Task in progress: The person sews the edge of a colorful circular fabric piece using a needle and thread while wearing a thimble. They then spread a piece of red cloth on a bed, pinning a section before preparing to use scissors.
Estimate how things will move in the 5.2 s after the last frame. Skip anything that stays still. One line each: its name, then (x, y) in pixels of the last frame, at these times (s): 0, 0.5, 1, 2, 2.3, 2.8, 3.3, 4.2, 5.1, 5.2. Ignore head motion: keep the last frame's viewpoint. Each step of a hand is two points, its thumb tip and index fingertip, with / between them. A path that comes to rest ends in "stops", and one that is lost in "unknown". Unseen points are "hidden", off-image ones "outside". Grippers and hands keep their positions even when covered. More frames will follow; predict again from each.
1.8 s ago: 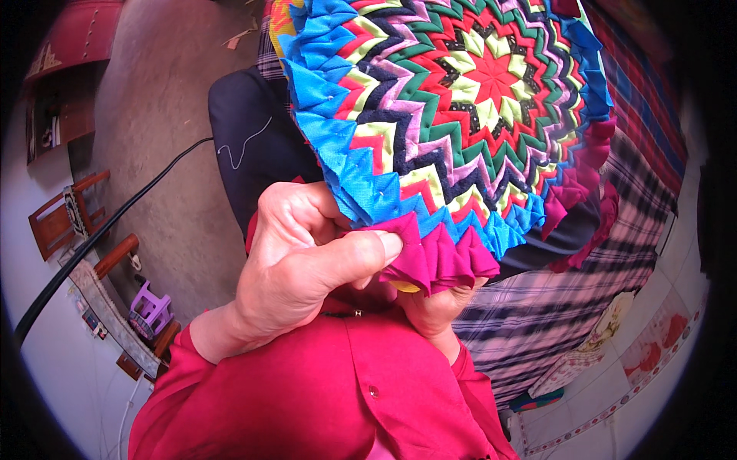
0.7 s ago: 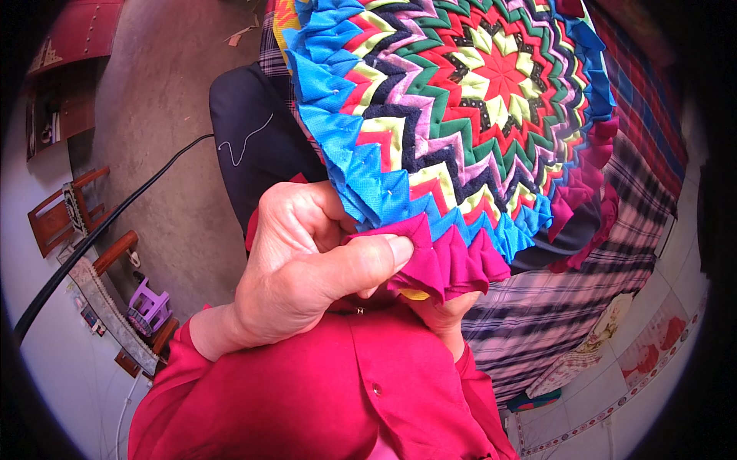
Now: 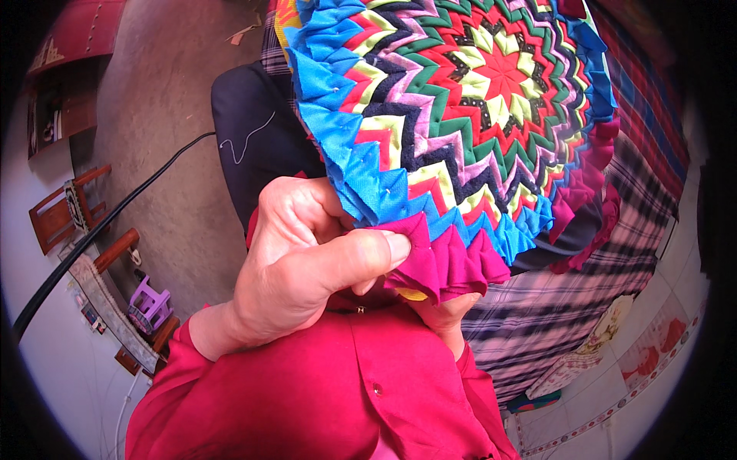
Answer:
colorful circular patchwork fabric: (479, 90) (491, 77) (487, 63) (486, 47) (492, 46) (491, 49) (487, 48) (481, 53) stops
needle with white thread: (431, 244) hidden hidden hidden hidden hidden (398, 196) (408, 207) stops
left hand: (395, 237)/(393, 249) (410, 223)/(412, 223) (411, 209)/(411, 205) (379, 184)/(390, 169) (388, 179)/(394, 165) (383, 181)/(390, 168) (388, 201)/(401, 175) (395, 200)/(400, 176) (395, 206)/(396, 184) (400, 202)/(401, 180)
right hand: (397, 269)/(419, 236) (462, 270)/(458, 201) (528, 257)/(554, 249) (400, 178)/(401, 176) (409, 168)/(410, 168) (414, 187)/(419, 179) (420, 192)/(427, 184) (439, 238)/(433, 212) (439, 239)/(427, 211) (438, 239)/(426, 210)

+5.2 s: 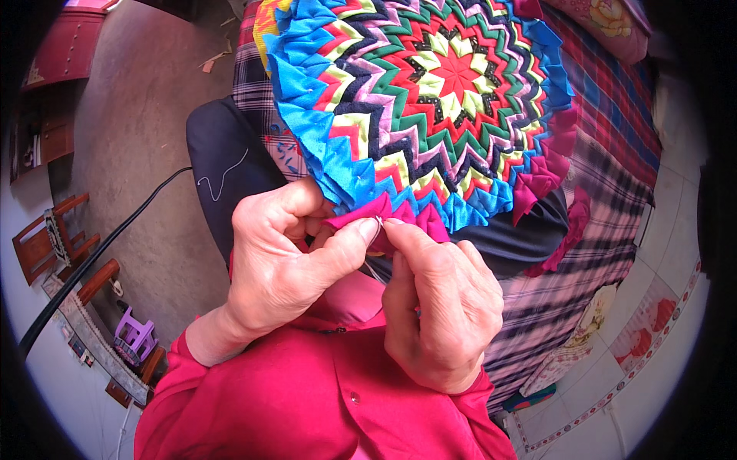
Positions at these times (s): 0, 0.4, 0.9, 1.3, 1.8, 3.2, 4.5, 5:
colorful circular patchwork fabric: (442, 85) (445, 86) (444, 92) (444, 91) (442, 87) (426, 102) (427, 127) (438, 127)
needle with white thread: (381, 222) (377, 217) (377, 223) (378, 228) (378, 233) (352, 258) (361, 294) (362, 278)
left hand: (377, 222)/(376, 201) (362, 235)/(371, 205) (368, 227)/(376, 206) (353, 231)/(369, 209) (366, 211)/(369, 200) (349, 235)/(345, 240) (367, 250)/(368, 225) (363, 266)/(366, 249)
right hand: (413, 252)/(400, 227) (407, 252)/(399, 213) (395, 239)/(397, 211) (383, 226)/(391, 189) (477, 243)/(473, 239) (425, 242)/(392, 207) (422, 253)/(400, 245) (365, 280)/(369, 254)

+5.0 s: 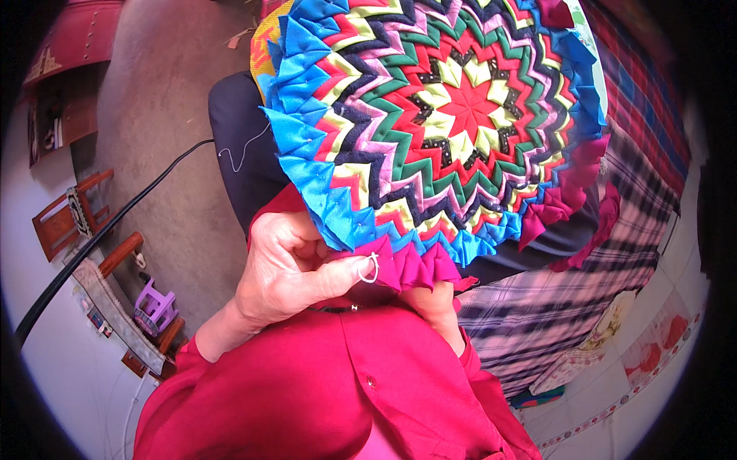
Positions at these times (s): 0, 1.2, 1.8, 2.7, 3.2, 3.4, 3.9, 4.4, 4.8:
colorful circular patchwork fabric: (454, 115) (461, 109) (466, 114) (469, 119) (471, 121) (471, 119) stops
left hand: (362, 264)/(368, 246) (323, 229)/(353, 233) (384, 232)/(382, 245) (387, 251)/(384, 248) (398, 242)/(388, 236) (393, 249)/(391, 232) (385, 256)/(385, 234) (372, 247)/(374, 237) (370, 244)/(373, 232)
right hand: (376, 270)/(381, 244) (404, 228)/(412, 208) (398, 254)/(418, 222) (392, 266)/(438, 219) (405, 263)/(412, 231) (397, 266)/(417, 230) (395, 263)/(422, 221) (396, 260)/(407, 224) (391, 260)/(418, 219)

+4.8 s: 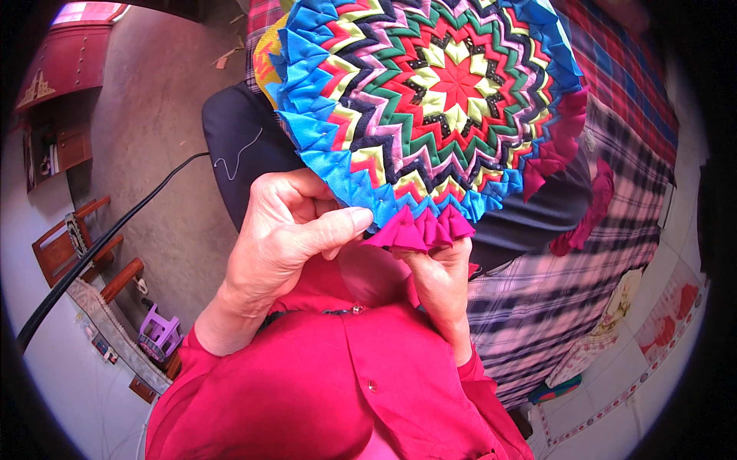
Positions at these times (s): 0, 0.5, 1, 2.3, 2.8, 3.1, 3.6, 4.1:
left hand: (364, 215)/(367, 205) (367, 218)/(374, 191) (366, 218)/(373, 193) (382, 235)/(388, 207) (379, 236)/(388, 216) (375, 239)/(388, 211) (375, 241)/(390, 210) (373, 234)/(385, 209)
right hand: (388, 242)/(411, 199) (393, 240)/(413, 204) (379, 241)/(382, 220) (397, 243)/(405, 214) (395, 255)/(402, 223) (395, 254)/(413, 214) (393, 260)/(419, 225) (390, 258)/(403, 233)

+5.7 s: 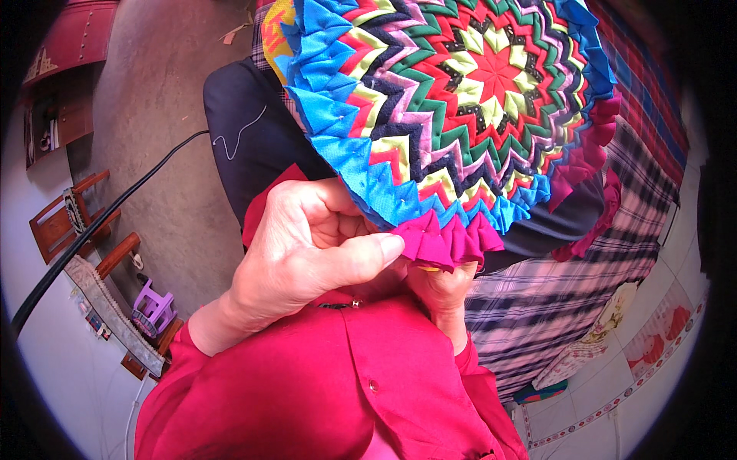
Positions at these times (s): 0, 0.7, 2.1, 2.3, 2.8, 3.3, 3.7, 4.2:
colorful circular patchwork fabric: (472, 87) (473, 82) (504, 49) (505, 48) (509, 51) (520, 23) (516, 20) (514, 27)
needle with white thread: hidden hidden hidden hidden hidden (519, 252) (508, 249) (494, 244)
left hand: (395, 238)/(413, 207) (404, 230)/(418, 201) (424, 241)/(464, 216) (425, 239)/(463, 212) (444, 221)/(461, 231) (505, 242)/(524, 234) (482, 210)/(506, 214) (464, 224)/(493, 197)
right hand: (393, 255)/(406, 227) (401, 249)/(443, 210) (500, 276)/(509, 194) (498, 255)/(517, 186) (494, 261)/(509, 174) (536, 266)/(538, 158) (523, 250)/(532, 172) (504, 252)/(518, 194)

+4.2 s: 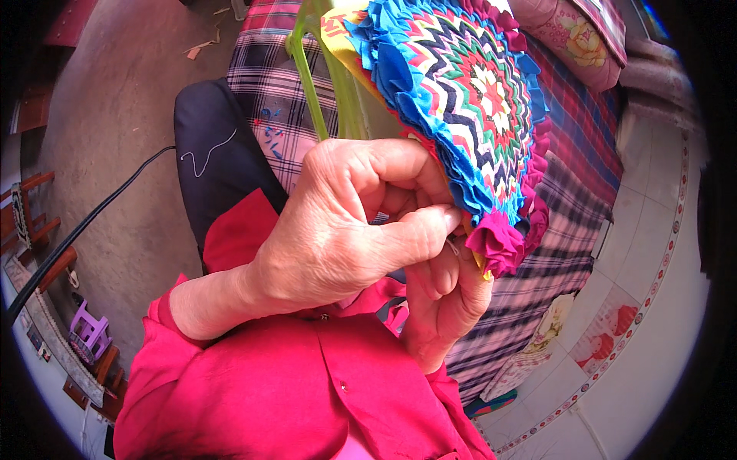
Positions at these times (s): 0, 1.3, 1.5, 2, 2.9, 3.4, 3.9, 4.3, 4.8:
colorful circular patchwork fabric: (479, 106) (480, 110) (498, 107) (493, 112) (464, 112) (460, 114) (452, 119) (454, 119) (460, 107)
needle with white thread: (453, 246) (460, 259) (461, 262) (464, 267) hidden hidden hidden hidden hidden
left hand: (444, 224)/(458, 209) (431, 239)/(448, 214) (454, 235)/(475, 213) (451, 243)/(472, 223) (405, 181)/(396, 216) (390, 204)/(384, 215) (375, 210)/(370, 217) (386, 217)/(380, 221) (400, 203)/(397, 208)
right hand: (461, 250)/(468, 212) (445, 278)/(470, 265) (473, 259)/(524, 250) (477, 242)/(510, 225) (420, 238)/(433, 221) (419, 237)/(431, 218) (388, 271)/(408, 232) (451, 248)/(445, 240) (487, 208)/(490, 206)

